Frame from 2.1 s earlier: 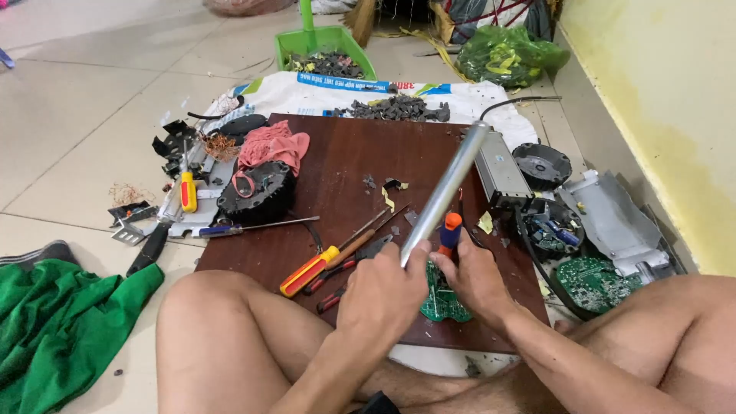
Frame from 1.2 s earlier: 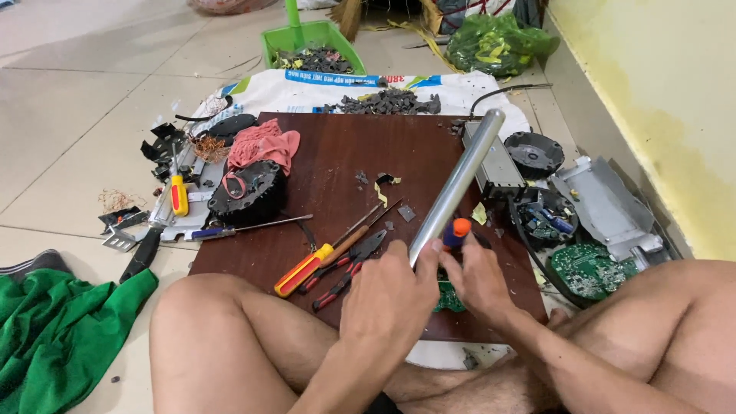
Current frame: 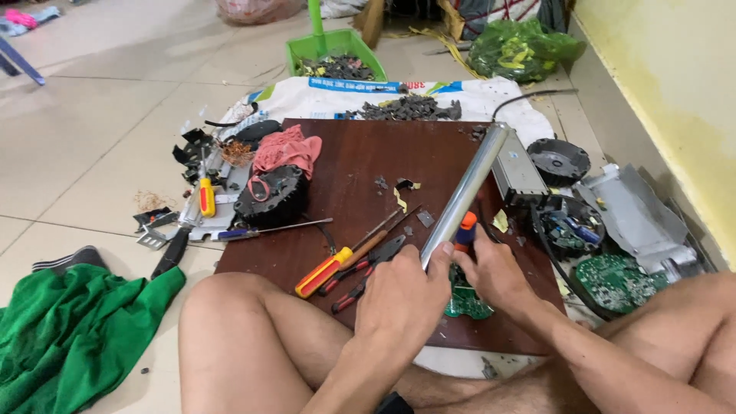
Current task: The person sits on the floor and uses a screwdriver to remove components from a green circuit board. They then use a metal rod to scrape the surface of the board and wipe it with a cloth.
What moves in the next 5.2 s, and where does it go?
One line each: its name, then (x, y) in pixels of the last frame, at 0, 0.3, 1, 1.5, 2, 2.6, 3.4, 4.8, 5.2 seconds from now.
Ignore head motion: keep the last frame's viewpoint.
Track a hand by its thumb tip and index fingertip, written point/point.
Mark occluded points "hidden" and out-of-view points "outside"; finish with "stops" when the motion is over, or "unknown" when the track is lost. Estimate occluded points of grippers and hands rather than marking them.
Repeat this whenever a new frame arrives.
silver metal rod: (454, 212) (458, 212) (465, 212) (453, 216) (483, 180) (481, 174) (410, 241) (424, 242) (424, 242)
blue screwdriver with orange cap: (465, 235) (467, 232) (469, 235) (468, 236) (477, 233) (476, 237) (530, 242) (451, 278) (453, 287)
round green circuit board with black cable: (466, 294) (469, 293) (473, 296) (470, 293) (479, 299) (475, 298) (476, 283) (468, 287) (464, 281)
left hand: (445, 244)/(423, 277) (447, 244)/(424, 277) (454, 248)/(429, 274) (445, 254)/(418, 279) (477, 222)/(441, 252) (475, 217)/(443, 247) (414, 251)/(394, 258) (440, 279)/(434, 283) (444, 292)/(442, 290)
right hand: (455, 254)/(463, 243) (456, 252)/(462, 238) (455, 252)/(461, 235) (459, 253)/(465, 239) (460, 252)/(470, 241) (466, 259)/(477, 247) (494, 246)/(506, 252) (481, 276)/(486, 282) (482, 294)/(479, 267)

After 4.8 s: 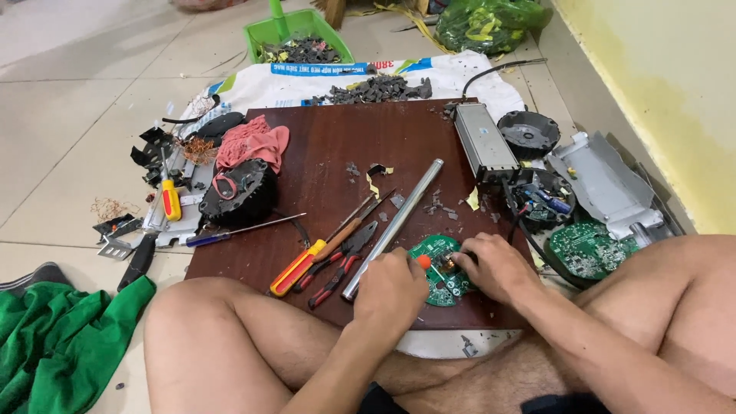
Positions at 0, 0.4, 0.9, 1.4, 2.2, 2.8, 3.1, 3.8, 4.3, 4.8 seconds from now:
blue screwdriver with orange cap: (422, 263) (427, 271) hidden hidden (421, 259) (430, 257) (428, 272) (415, 260) (446, 220) (428, 242)
round green circuit board with black cable: (443, 269) (440, 264) (438, 253) (451, 255) (441, 265) (444, 263) (443, 273) (458, 243) (468, 260) (452, 289)
left hand: (410, 266)/(407, 269) (417, 277)/(417, 275) (443, 275)/(439, 282) (430, 276)/(431, 281) (418, 259)/(408, 264) (425, 263)/(416, 252) (423, 274)/(410, 267) (422, 266)/(405, 263) (453, 231)/(449, 225) (426, 256)/(422, 256)
right hand: (455, 257)/(461, 262) (457, 275)/(454, 247) (453, 270)/(448, 248) (450, 266)/(448, 248) (450, 267)/(448, 248) (452, 258)/(452, 248) (455, 262)/(452, 251) (475, 252)/(471, 221) (482, 261)/(465, 228) (458, 293)/(452, 259)

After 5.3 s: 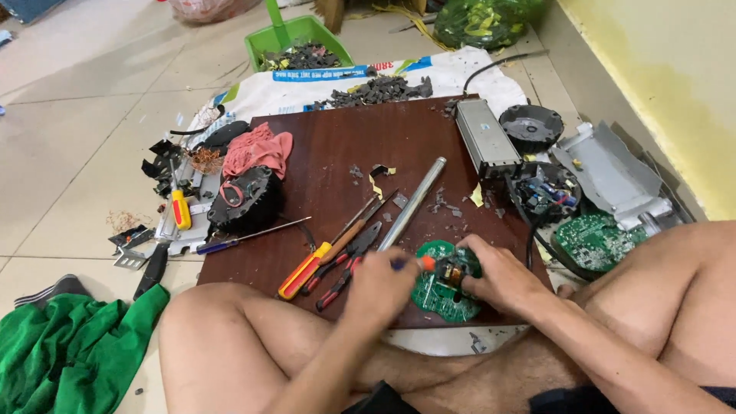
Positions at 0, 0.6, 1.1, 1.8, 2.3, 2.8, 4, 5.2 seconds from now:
blue screwdriver with orange cap: (414, 263) hidden hidden (442, 260) (424, 269) (415, 238) (424, 272) hidden
round green circuit board with black cable: (447, 281) (458, 282) (457, 279) (458, 274) (451, 274) (457, 271) (450, 262) (457, 249)
left hand: (425, 265)/(421, 265) (439, 246)/(428, 243) (426, 253)/(418, 252) (436, 264)/(433, 268) (433, 269)/(429, 266) (418, 230)/(423, 235) (431, 269)/(427, 276) (456, 280)/(451, 258)
right hand: (463, 288)/(458, 254) (468, 277)/(457, 242) (466, 277)/(456, 245) (469, 276)/(458, 240) (467, 276)/(459, 240) (473, 275)/(465, 247) (476, 270)/(467, 252) (486, 250)/(474, 236)

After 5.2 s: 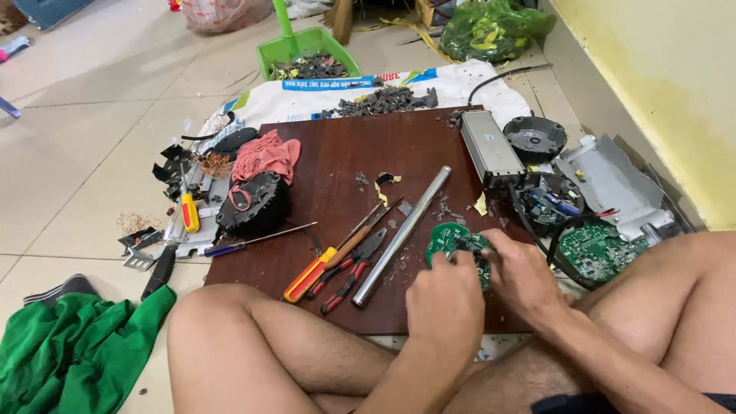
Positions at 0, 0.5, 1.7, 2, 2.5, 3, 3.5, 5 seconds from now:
silver metal rod: (404, 235) (404, 235) (404, 235) (404, 235) (402, 233) (443, 196) (497, 178) (473, 211)
blue screwdriver with orange cap: hidden (461, 253) hidden hidden (481, 224) (481, 223) (480, 226) (465, 245)
round green circuit board with black cable: (459, 253) (466, 253) (469, 266) (476, 269) (460, 260) (461, 261) (474, 272) (459, 303)
left hand: (458, 283)/(453, 262) (458, 255)/(459, 257) (468, 231)/(465, 226) (505, 234)/(486, 226) (384, 273)/(375, 257) (432, 222)/(406, 255) (463, 233)/(419, 264) (457, 247)/(406, 275)
right hand: (487, 254)/(476, 240) (486, 251)/(480, 240) (458, 264)/(465, 252) (468, 259)/(480, 271) (464, 248)/(473, 238) (466, 251)/(468, 236) (467, 254)/(472, 235) (460, 260)/(483, 267)

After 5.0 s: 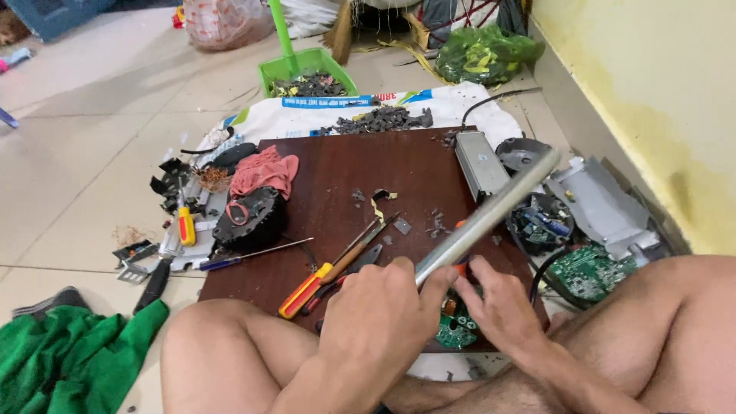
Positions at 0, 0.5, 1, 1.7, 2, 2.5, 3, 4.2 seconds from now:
silver metal rod: (469, 233) (469, 213) (496, 185) (489, 197) (454, 220) (481, 204) (475, 180) (490, 206)
blue screwdriver with orange cap: (461, 265) (475, 246) (479, 241) (477, 239) (476, 238) (476, 239) (473, 245) hidden
round green circuit board with black cable: (455, 322) (468, 272) (474, 279) (474, 278) (466, 267) (472, 277) (467, 276) (469, 264)
left hand: (454, 267)/(405, 293) (446, 254)/(400, 283) (467, 255)/(416, 285) (464, 262)/(421, 294) (438, 269)/(401, 301) (456, 254)/(412, 282) (456, 237)/(413, 271) (465, 263)/(426, 294)
right hand: (456, 279)/(479, 286) (460, 272)/(465, 245) (473, 265)/(472, 240) (466, 265)/(469, 246) (469, 260)/(472, 258) (469, 259)/(475, 251) (470, 261)/(473, 254) (484, 251)/(479, 229)

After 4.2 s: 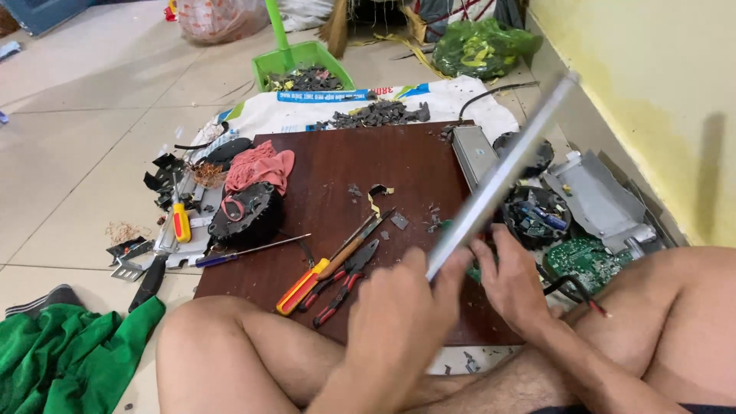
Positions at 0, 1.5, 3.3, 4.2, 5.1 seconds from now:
silver metal rod: (484, 200) (387, 253) stops
round green circuit board with black cable: (463, 259) (457, 275) (401, 271) (431, 279) (439, 276)
left hand: (459, 258)/(420, 290) (484, 210)/(461, 223) (446, 279)/(448, 282) (426, 317)/(417, 332) (432, 310)/(419, 326)
right hand: (479, 246)/(474, 224) (464, 279)/(464, 270) (457, 284)/(470, 292) (439, 310)/(438, 284) (463, 300)/(446, 284)

